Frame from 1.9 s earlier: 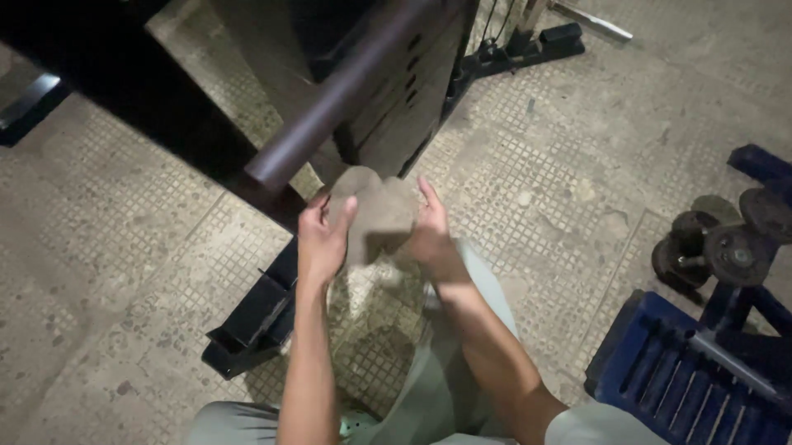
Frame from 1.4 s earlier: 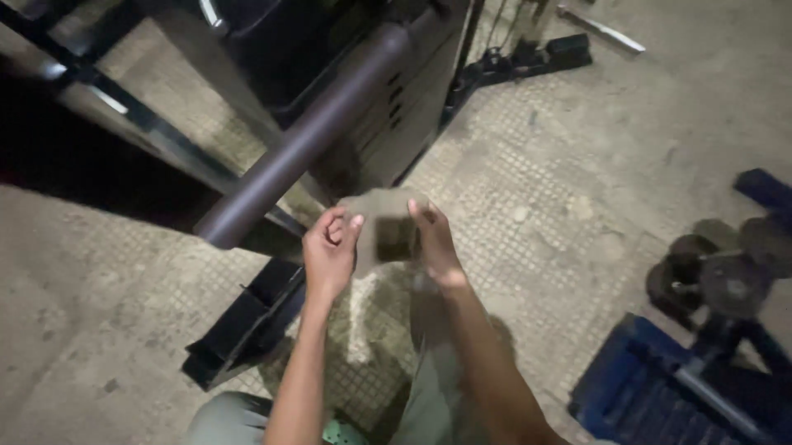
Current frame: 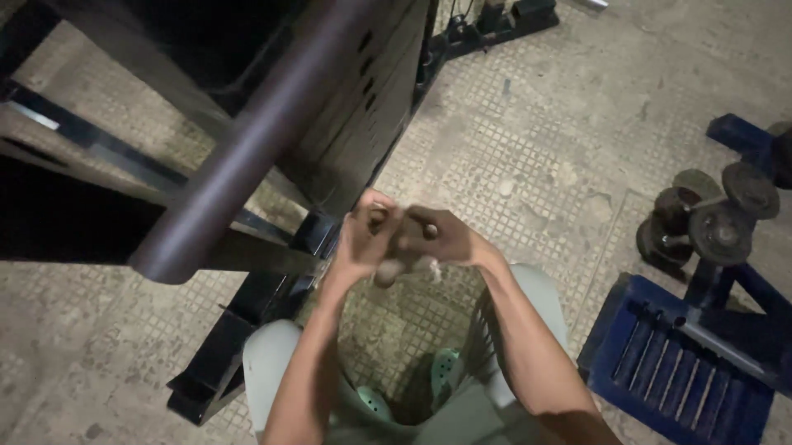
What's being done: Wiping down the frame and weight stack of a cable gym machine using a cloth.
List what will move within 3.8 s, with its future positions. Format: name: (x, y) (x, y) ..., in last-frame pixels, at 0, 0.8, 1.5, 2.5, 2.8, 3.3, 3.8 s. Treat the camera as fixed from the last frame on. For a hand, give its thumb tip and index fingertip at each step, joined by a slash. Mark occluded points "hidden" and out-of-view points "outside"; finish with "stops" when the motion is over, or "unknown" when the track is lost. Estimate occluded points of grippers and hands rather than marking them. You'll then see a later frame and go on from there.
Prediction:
grey-brown cloth: (401, 247) (421, 206) (431, 200) (518, 184) (566, 127) (505, 215) (507, 235)
left hand: (396, 210)/(390, 205) (414, 223)/(414, 204) (413, 186)/(436, 188) (500, 161)/(502, 143) (490, 99)/(475, 110) (419, 193)/(434, 186) (461, 217)/(469, 201)
right hand: (403, 243)/(400, 216) (438, 197)/(434, 189) (423, 227)/(437, 194) (629, 134)/(613, 135) (670, 96)/(653, 89) (605, 180)/(599, 174) (555, 216)/(541, 220)

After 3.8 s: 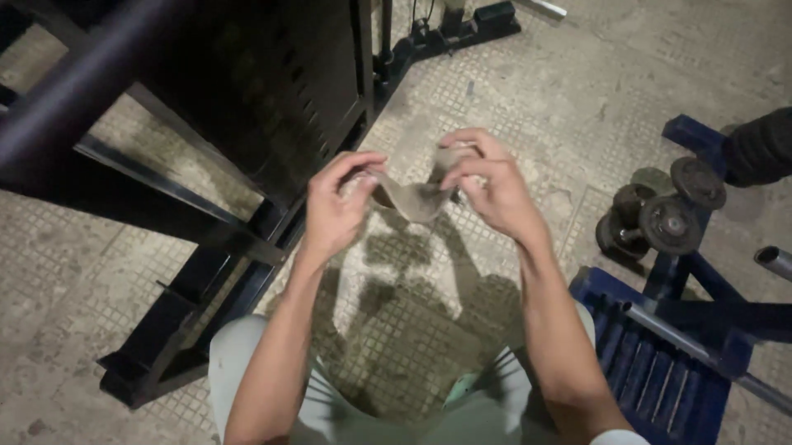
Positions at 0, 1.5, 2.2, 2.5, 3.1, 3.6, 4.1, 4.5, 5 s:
grey-brown cloth: (417, 195) (360, 223) (383, 214) (358, 209) (327, 232) (263, 113) (311, 70) (328, 61) (315, 84)
left hand: (371, 176)/(376, 159) (315, 168)/(312, 153) (350, 221)/(361, 202) (327, 199)/(328, 186) (296, 179)/(287, 171) (196, 170)/(186, 134) (220, 179)/(197, 135) (225, 181)/(203, 134) (228, 179)/(201, 135)
right hand: (465, 178)/(450, 180) (371, 197)/(350, 208) (402, 207)/(400, 171) (391, 203)/(397, 191) (320, 154)/(334, 139) (248, 146)/(282, 106) (306, 76)/(330, 49) (319, 68)/(342, 39) (301, 94)/(325, 63)

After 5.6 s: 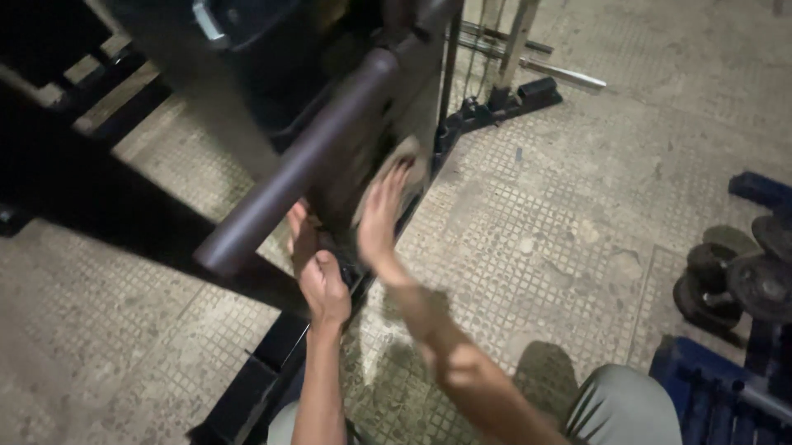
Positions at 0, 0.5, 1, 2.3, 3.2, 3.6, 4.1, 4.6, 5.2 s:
grey-brown cloth: (402, 167) (414, 165) (421, 174) (437, 98) (415, 123) (434, 99) (368, 148) (438, 79) (457, 69)
left hand: (326, 251)/(301, 204) (333, 238)/(297, 202) (332, 242)/(294, 202) (331, 244)/(292, 205) (328, 254)/(293, 206) (335, 247)/(300, 201) (330, 250)/(298, 201) (336, 245)/(306, 197) (324, 235)/(288, 201)
right hand: (376, 188)/(396, 164) (398, 172)/(417, 159) (399, 194)/(416, 168) (455, 86)/(453, 75) (411, 124)/(432, 95) (413, 86)/(442, 68) (333, 205)/(333, 169) (432, 79)/(455, 50) (451, 97)/(478, 71)

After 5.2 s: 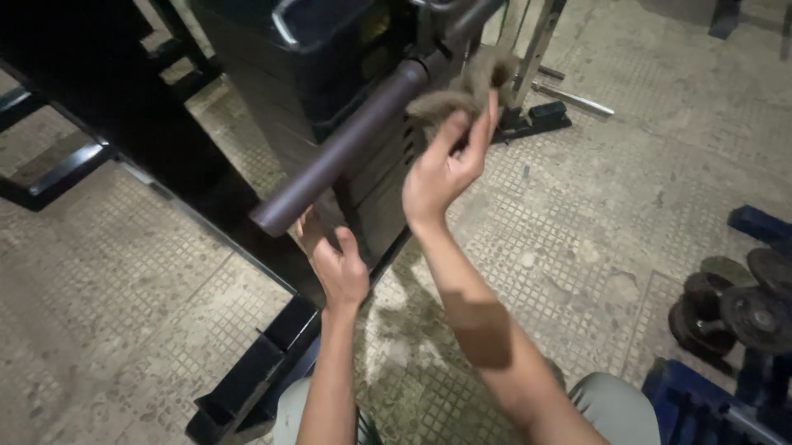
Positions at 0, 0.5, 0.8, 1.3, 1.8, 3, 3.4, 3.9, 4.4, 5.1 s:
grey-brown cloth: (468, 94) (332, 92) (376, 65) (491, 126) (734, 142) outside hidden outside outside outside
L-shaped metal selector pin: (287, 10) (287, 10) (287, 10) (287, 10) (287, 10) (319, 86) outside outside outside (432, 11)
left hand: (339, 230)/(307, 199) (351, 231)/(333, 198) (366, 225)/(341, 205) (401, 196)/(397, 175) (572, 64)/(555, 98) (309, 76)/(327, 73) outside outside outside (306, 2)/(371, 15)
right hand: (461, 117)/(486, 98) (324, 137)/(304, 100) (362, 112)/(364, 89) (554, 129)/(481, 111) outside/(720, 120) outside unknown

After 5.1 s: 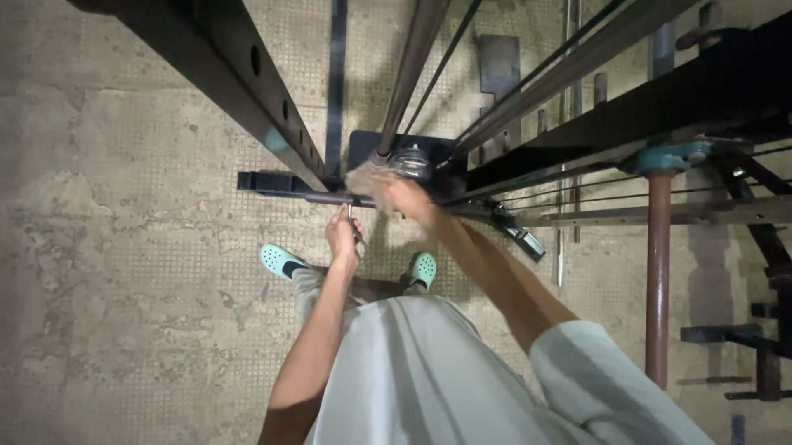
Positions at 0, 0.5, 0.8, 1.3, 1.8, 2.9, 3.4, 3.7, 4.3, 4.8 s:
grey-brown cloth: (371, 180) (430, 187) (379, 181) (403, 188) (453, 184) (472, 171) (453, 182) (435, 180) (411, 161) (377, 185)
L-shaped metal selector pin: (354, 230) (369, 226) (362, 229) (376, 236) (398, 231) (407, 241) (404, 241) (392, 235) (387, 230) (401, 227)
left hand: (344, 204)/(349, 218) (361, 202)/(366, 215) (352, 205)/(358, 215) (371, 194)/(373, 192) (399, 192)/(402, 181) (412, 207)/(417, 194) (402, 201)/(405, 191) (388, 195)/(390, 185) (382, 192)/(383, 180) (356, 173)/(385, 178)
right hand: (382, 192)/(366, 178) (438, 200)/(432, 188) (385, 197)/(375, 185) (414, 199)/(399, 184) (446, 200)/(442, 178) (466, 175)/(467, 168) (441, 181)/(449, 184) (433, 178)/(435, 179) (427, 162)/(423, 157) (388, 176)/(388, 167)

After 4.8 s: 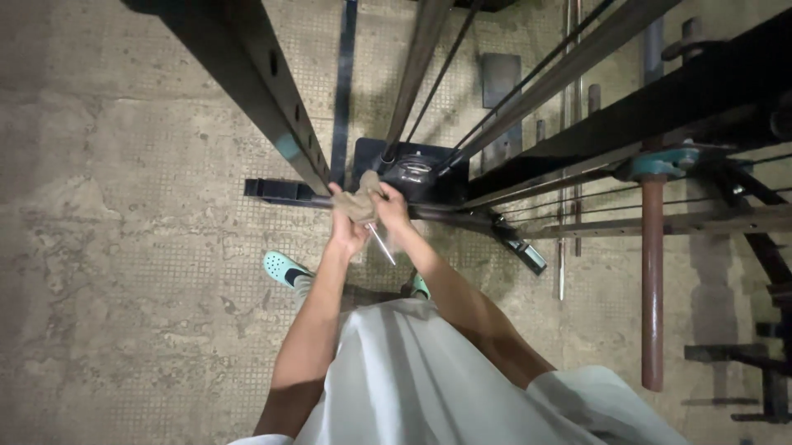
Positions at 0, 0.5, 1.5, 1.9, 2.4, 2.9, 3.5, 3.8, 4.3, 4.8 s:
grey-brown cloth: (358, 200) (360, 206) (375, 163) (374, 154) (371, 164) (369, 181) (373, 182) (415, 198) (447, 206) (450, 204)
L-shaped metal selector pin: (381, 242) (388, 221) (394, 194) (395, 197) (404, 200) (406, 204) (413, 213) (436, 204) (465, 207) (442, 199)
left hand: (336, 188)/(365, 194) (352, 191)/(364, 194) (374, 189)/(373, 169) (371, 172)/(374, 144) (369, 195)/(372, 168) (363, 202)/(365, 185) (369, 205)/(370, 187) (412, 214)/(413, 203) (445, 198)/(443, 206) (450, 197)/(454, 197)
right hand: (370, 192)/(370, 183) (386, 218)/(383, 228) (400, 201)/(399, 212) (401, 205)/(400, 218) (407, 206)/(404, 216) (411, 210)/(408, 219) (416, 218)/(412, 223) (439, 213)/(437, 217) (477, 212)/(458, 220) (452, 226)/(455, 227)

